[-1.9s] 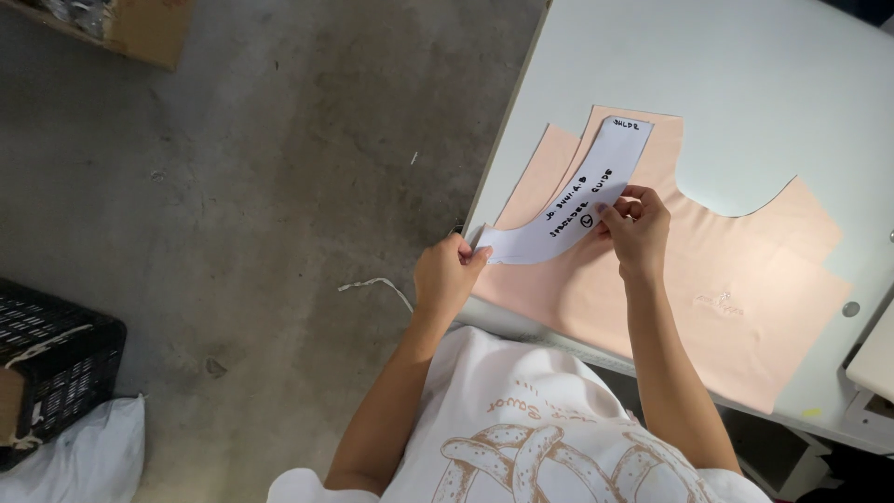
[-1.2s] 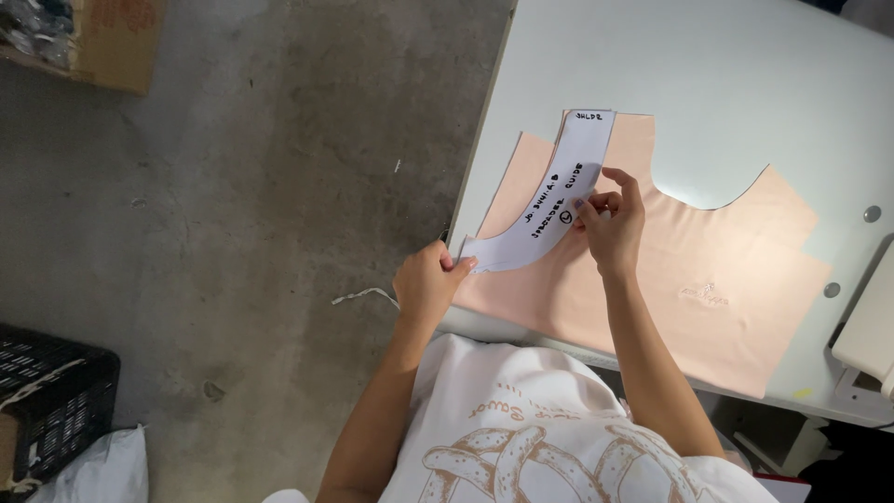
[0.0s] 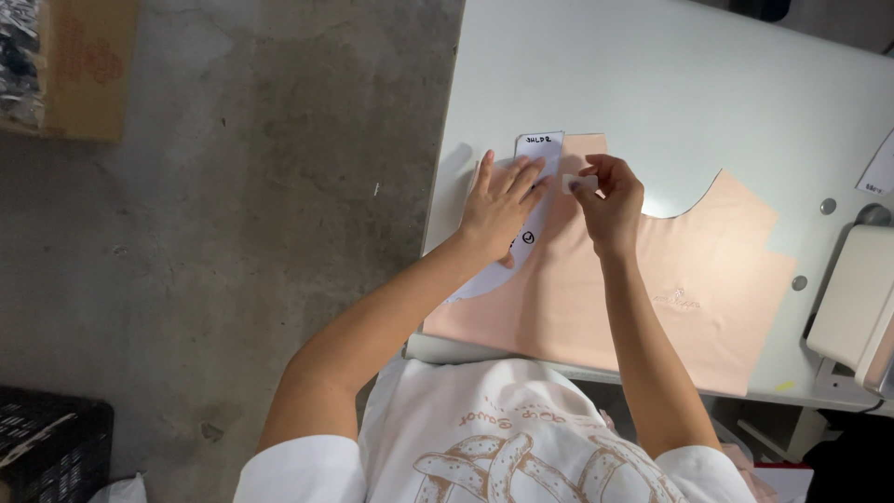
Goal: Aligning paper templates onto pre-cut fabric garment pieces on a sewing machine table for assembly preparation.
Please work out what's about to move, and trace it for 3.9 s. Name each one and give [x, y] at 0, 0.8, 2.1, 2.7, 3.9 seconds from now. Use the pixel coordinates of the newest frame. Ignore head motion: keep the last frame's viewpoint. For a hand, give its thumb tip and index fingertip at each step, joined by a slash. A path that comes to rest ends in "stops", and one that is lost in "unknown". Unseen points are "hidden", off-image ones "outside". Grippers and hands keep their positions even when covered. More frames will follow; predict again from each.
white tailor's chalk: [580, 183] [574, 159] [554, 229] [539, 280] [471, 299]
left hand: [506, 269]/[547, 179] [510, 270]/[548, 181] [510, 266]/[560, 189] [508, 270]/[559, 187] [463, 290]/[503, 235]
right hand: [575, 186]/[589, 159] [577, 164]/[572, 161] [564, 235]/[553, 237] [540, 282]/[538, 280] [490, 297]/[474, 301]

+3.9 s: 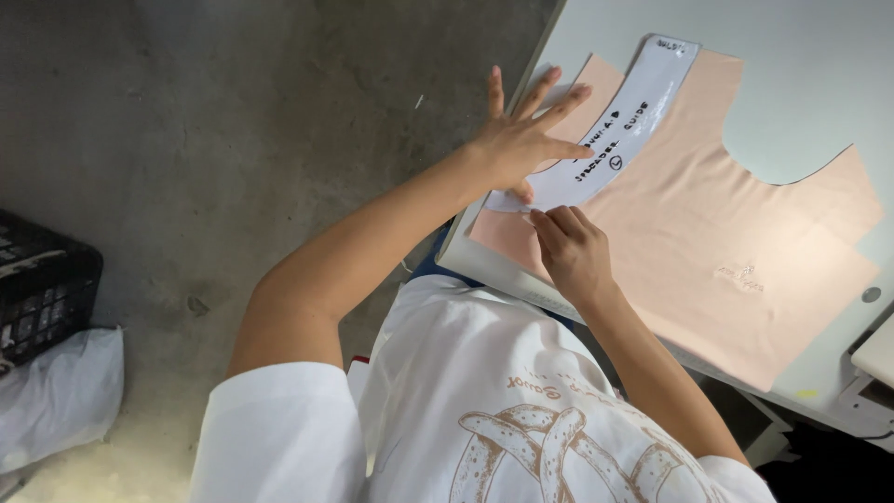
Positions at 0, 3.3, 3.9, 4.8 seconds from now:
curved white paper template: [612, 144] outside [776, 391] [847, 377]
pink fabric garment piece: [684, 238] outside outside outside
left hand: [522, 203]/[587, 152] outside [755, 419]/[753, 404] [783, 410]/[842, 417]
right hand: [551, 218]/[534, 216] outside outside/[480, 501] [525, 455]/[520, 458]

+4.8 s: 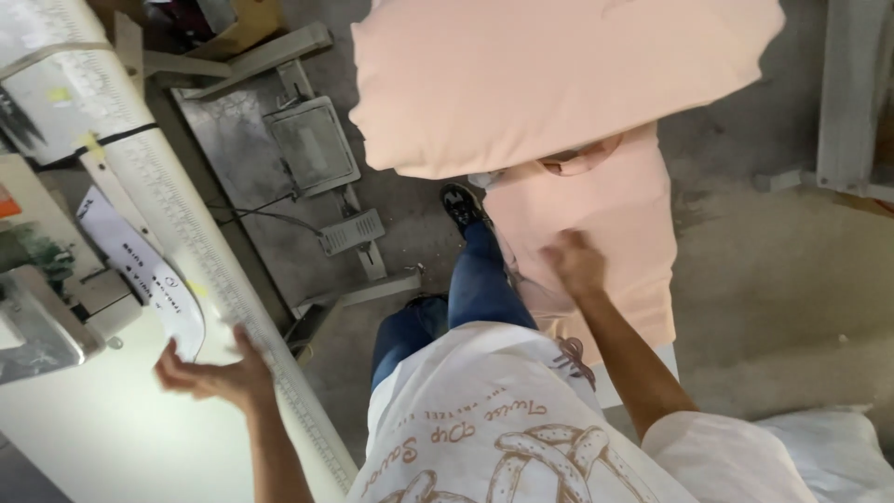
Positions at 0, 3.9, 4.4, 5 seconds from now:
pink fabric garment piece: [601, 224] hidden hidden [319, 389]
right hand: [552, 253]/[566, 240] outside outside [283, 391]/[255, 374]

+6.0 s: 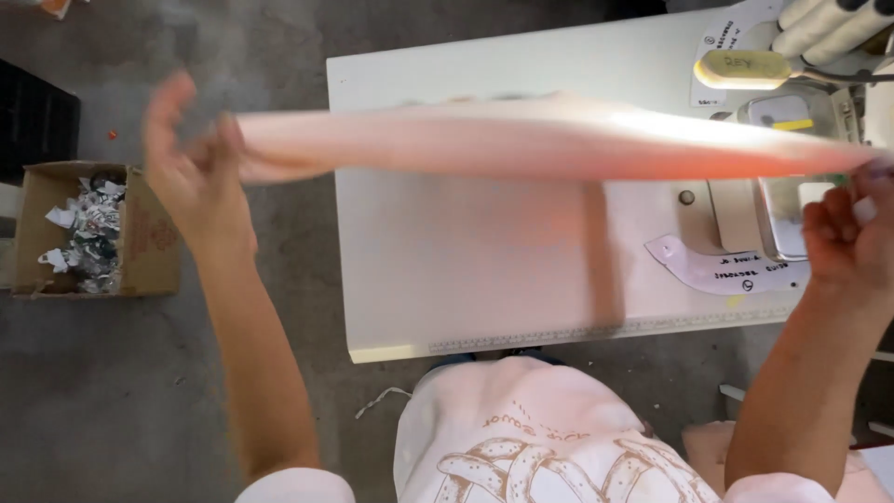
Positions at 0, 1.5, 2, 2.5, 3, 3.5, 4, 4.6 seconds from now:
curved white paper template: [733, 274] [733, 274] [733, 274] [735, 285] [705, 300] [674, 312] [705, 238] [608, 187]
pink fabric garment piece: [538, 140] [530, 230] [522, 183] [508, 195] [493, 202] stops
white tailor's chalk: [865, 210] outside [780, 242] hidden hidden hidden hidden hidden
left hand: [235, 123]/[198, 91] [238, 151]/[234, 132] [322, 252]/[309, 228] [418, 268]/[407, 240] [508, 288]/[499, 260] [640, 355]/[640, 328] [678, 269]/[679, 245] [577, 179]/[579, 176]
right hand: [847, 173]/[868, 179] outside [765, 235]/[753, 215] [655, 287]/[698, 267] [618, 327]/[639, 296] [599, 289]/[597, 279] [745, 241]/[686, 241] [624, 207]/[624, 197]

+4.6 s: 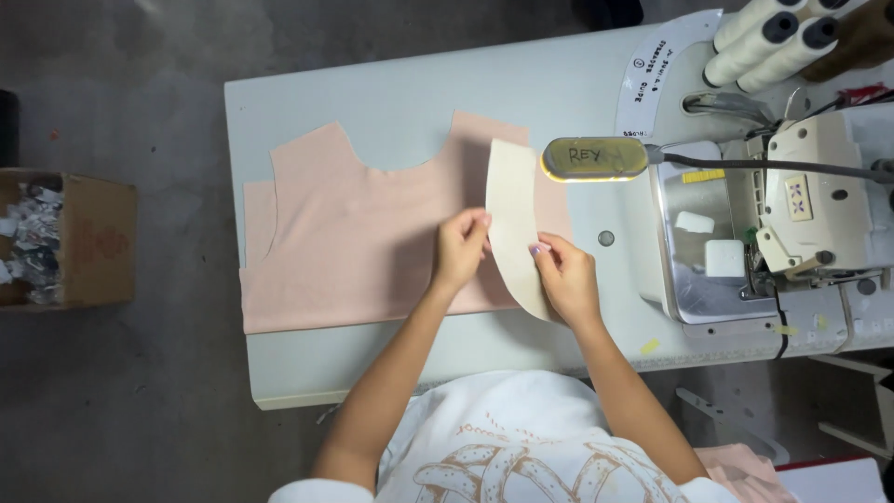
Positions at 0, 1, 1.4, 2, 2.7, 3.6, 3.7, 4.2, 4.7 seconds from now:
curved white paper template: [511, 235] [511, 200] [510, 200] [519, 206] [528, 214] [524, 216] [526, 216] [510, 174] [538, 221]
white tailor's chalk: hidden [590, 260] [585, 260] [581, 252] [596, 251] [542, 269] [570, 278] [534, 163] [500, 126]
left hand: [486, 221]/[490, 215] [489, 173]/[487, 182] [489, 173]/[487, 182] [513, 207]/[517, 172] [545, 251]/[527, 165] [541, 257]/[524, 167] [540, 256]/[524, 168] [546, 260]/[529, 181] [551, 261]/[534, 194]
right hand: [533, 253]/[535, 241] [571, 257]/[575, 244] [570, 254]/[572, 242] [568, 253]/[574, 243] [578, 261]/[591, 239] [554, 274]/[551, 270] [580, 283]/[576, 279] [538, 175]/[539, 156] [502, 139]/[498, 138]

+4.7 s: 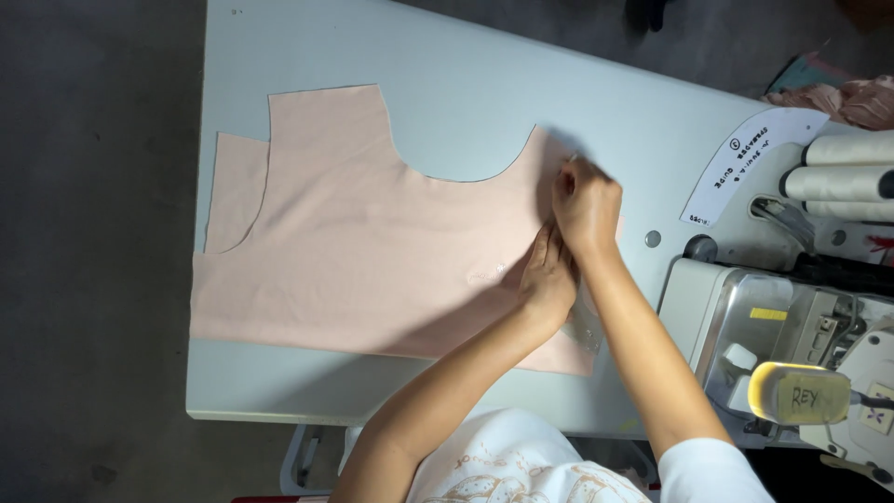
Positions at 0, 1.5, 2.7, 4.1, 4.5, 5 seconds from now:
curved white paper template: [580, 286] [564, 260] [317, 250] [275, 205] [279, 203] [291, 203]
white tailor's chalk: [573, 158] [584, 333] hidden hidden hidden [352, 163]
left hand: [568, 321]/[576, 243] [547, 246]/[581, 204] [235, 308]/[238, 303] [191, 289]/[179, 287] [246, 256]/[222, 166] [265, 234]/[294, 140]
right hand: [568, 174]/[565, 171] [589, 323]/[581, 320] [343, 218]/[344, 216] [323, 172]/[326, 131] [316, 176]/[310, 133] [334, 164]/[342, 135]

